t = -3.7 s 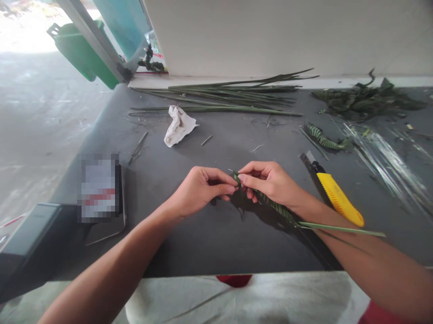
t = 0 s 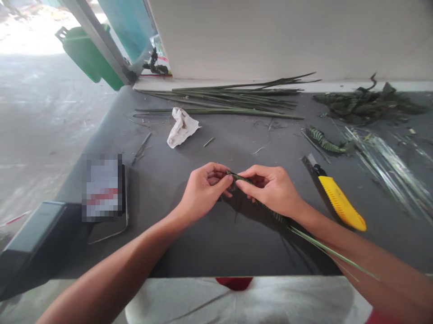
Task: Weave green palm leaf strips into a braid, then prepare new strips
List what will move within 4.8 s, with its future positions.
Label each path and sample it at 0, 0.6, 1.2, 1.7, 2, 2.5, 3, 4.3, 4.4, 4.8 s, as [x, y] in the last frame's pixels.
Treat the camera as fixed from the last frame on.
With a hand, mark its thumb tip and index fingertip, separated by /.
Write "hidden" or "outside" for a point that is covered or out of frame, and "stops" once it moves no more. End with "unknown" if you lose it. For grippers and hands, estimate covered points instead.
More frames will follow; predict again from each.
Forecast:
woven green palm leaf braid with long stems: [271, 212] [272, 213] [270, 208] [271, 207] stops
left hand: [236, 176]/[231, 175] [235, 180]/[230, 173] [235, 180]/[225, 166] [236, 180]/[231, 175] [239, 181]/[236, 176] [242, 186]/[243, 176] [239, 184]/[238, 171] [240, 188]/[240, 173] [241, 188]/[237, 172] [241, 189]/[235, 184]
right hand: [236, 184]/[236, 183] [236, 182]/[236, 181] [235, 183]/[239, 181] [236, 178]/[240, 183] [238, 175]/[242, 183] [241, 171]/[246, 182] [241, 171]/[248, 183] [242, 170]/[247, 181] [243, 167]/[249, 179] [242, 172]/[246, 181]

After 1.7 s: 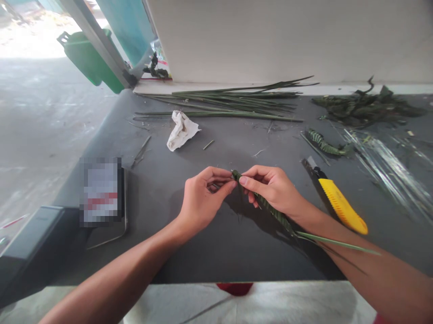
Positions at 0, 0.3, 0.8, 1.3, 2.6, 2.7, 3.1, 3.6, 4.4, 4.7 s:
left hand: [236, 183]/[231, 178] [239, 184]/[236, 179] [242, 190]/[243, 179] [239, 187]/[238, 174] [240, 191]/[240, 176] [242, 191]/[237, 175] [241, 192]/[235, 187] [248, 186]/[245, 195] [246, 185]/[236, 196] [245, 187]/[237, 196]
right hand: [236, 182]/[240, 186] [238, 179]/[243, 186] [241, 175]/[246, 185] [241, 174]/[248, 186] [242, 173]/[248, 185] [243, 171]/[249, 182] [242, 176]/[246, 184] [238, 181]/[241, 184] [241, 186]/[238, 186] [241, 184]/[239, 186]

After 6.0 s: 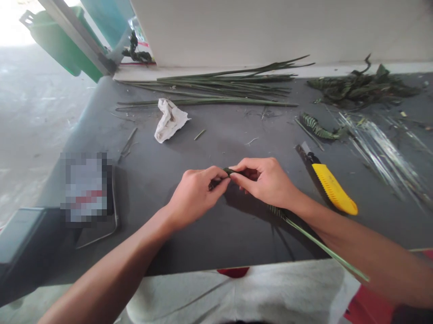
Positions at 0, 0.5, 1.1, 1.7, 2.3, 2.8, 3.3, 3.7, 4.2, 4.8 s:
woven green palm leaf braid with long stems: [271, 208] [269, 197] [270, 199] [271, 199] [270, 200] [270, 197] [264, 201] [267, 205] [269, 207] [269, 207]
left hand: [226, 180]/[226, 182] [219, 156]/[226, 172] [231, 177]/[228, 163] [232, 184]/[233, 162] [234, 186]/[234, 167] [233, 180]/[226, 174] [242, 180]/[236, 188] [236, 179]/[230, 187] [229, 180]/[227, 187] [223, 176]/[222, 176]
right hand: [231, 177]/[229, 177] [234, 168]/[237, 170] [234, 167]/[235, 172] [232, 166]/[235, 176] [230, 171]/[236, 176] [231, 170]/[237, 174] [227, 176]/[232, 176] [230, 177]/[229, 177] stops

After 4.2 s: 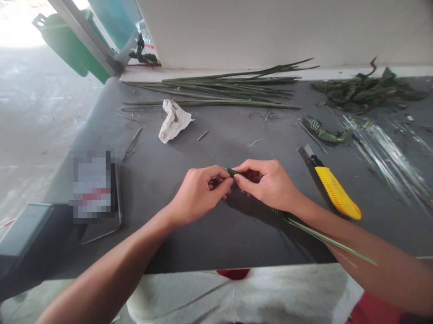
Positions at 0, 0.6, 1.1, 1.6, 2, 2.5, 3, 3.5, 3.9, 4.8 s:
woven green palm leaf braid with long stems: [271, 209] [271, 209] [271, 209] [274, 208] [273, 206] [275, 199] [274, 201] [275, 203] [276, 198] [274, 202]
left hand: [231, 181]/[229, 188] [226, 176]/[225, 176] [222, 175]/[228, 175] [225, 177]/[230, 178] [230, 177]/[226, 166] [241, 176]/[233, 176] [234, 180]/[235, 187] [238, 186]/[236, 195] [237, 181]/[231, 168] [211, 165]/[224, 159]
right hand: [235, 178]/[231, 179] [233, 180]/[231, 180] [231, 183]/[231, 182] [229, 185]/[231, 184] [230, 185]/[236, 184] [237, 169]/[242, 175] [237, 172]/[242, 177] [235, 172]/[239, 177] [239, 167]/[244, 171] [234, 178]/[240, 181]

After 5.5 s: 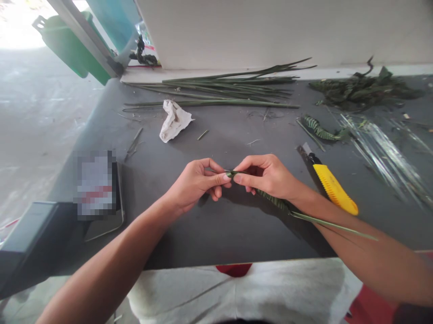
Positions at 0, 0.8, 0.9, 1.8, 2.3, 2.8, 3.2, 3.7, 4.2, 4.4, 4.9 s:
left hand: [238, 177]/[223, 179] [226, 173]/[230, 177] [227, 174]/[226, 174] [225, 172]/[227, 170] [223, 171]/[227, 172] [223, 172]/[225, 172] [230, 175]/[225, 171] [231, 177]/[225, 175] [234, 178]/[226, 174] stops

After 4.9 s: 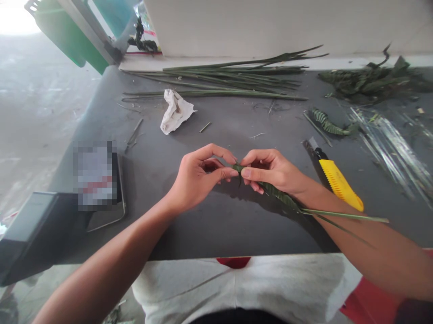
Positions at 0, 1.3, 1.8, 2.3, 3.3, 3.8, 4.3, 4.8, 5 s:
woven green palm leaf braid with long stems: [278, 194] [273, 191] [271, 191] [270, 191] [266, 191] [269, 190] [270, 190] [268, 194] [267, 194]
left hand: [241, 173]/[231, 166] [236, 167]/[231, 156] [239, 169]/[233, 157] [240, 171]/[229, 155] [238, 171]/[237, 154] [240, 174]/[238, 152] [245, 175]/[240, 155] [242, 170]/[238, 162] [242, 171]/[241, 160]
right hand: [241, 174]/[244, 174] [238, 166]/[240, 168] [237, 167]/[240, 167] [236, 165]/[239, 166] [234, 165]/[237, 164] [235, 161]/[237, 164] [236, 160]/[241, 166] [233, 164]/[237, 169] [233, 163]/[237, 170]

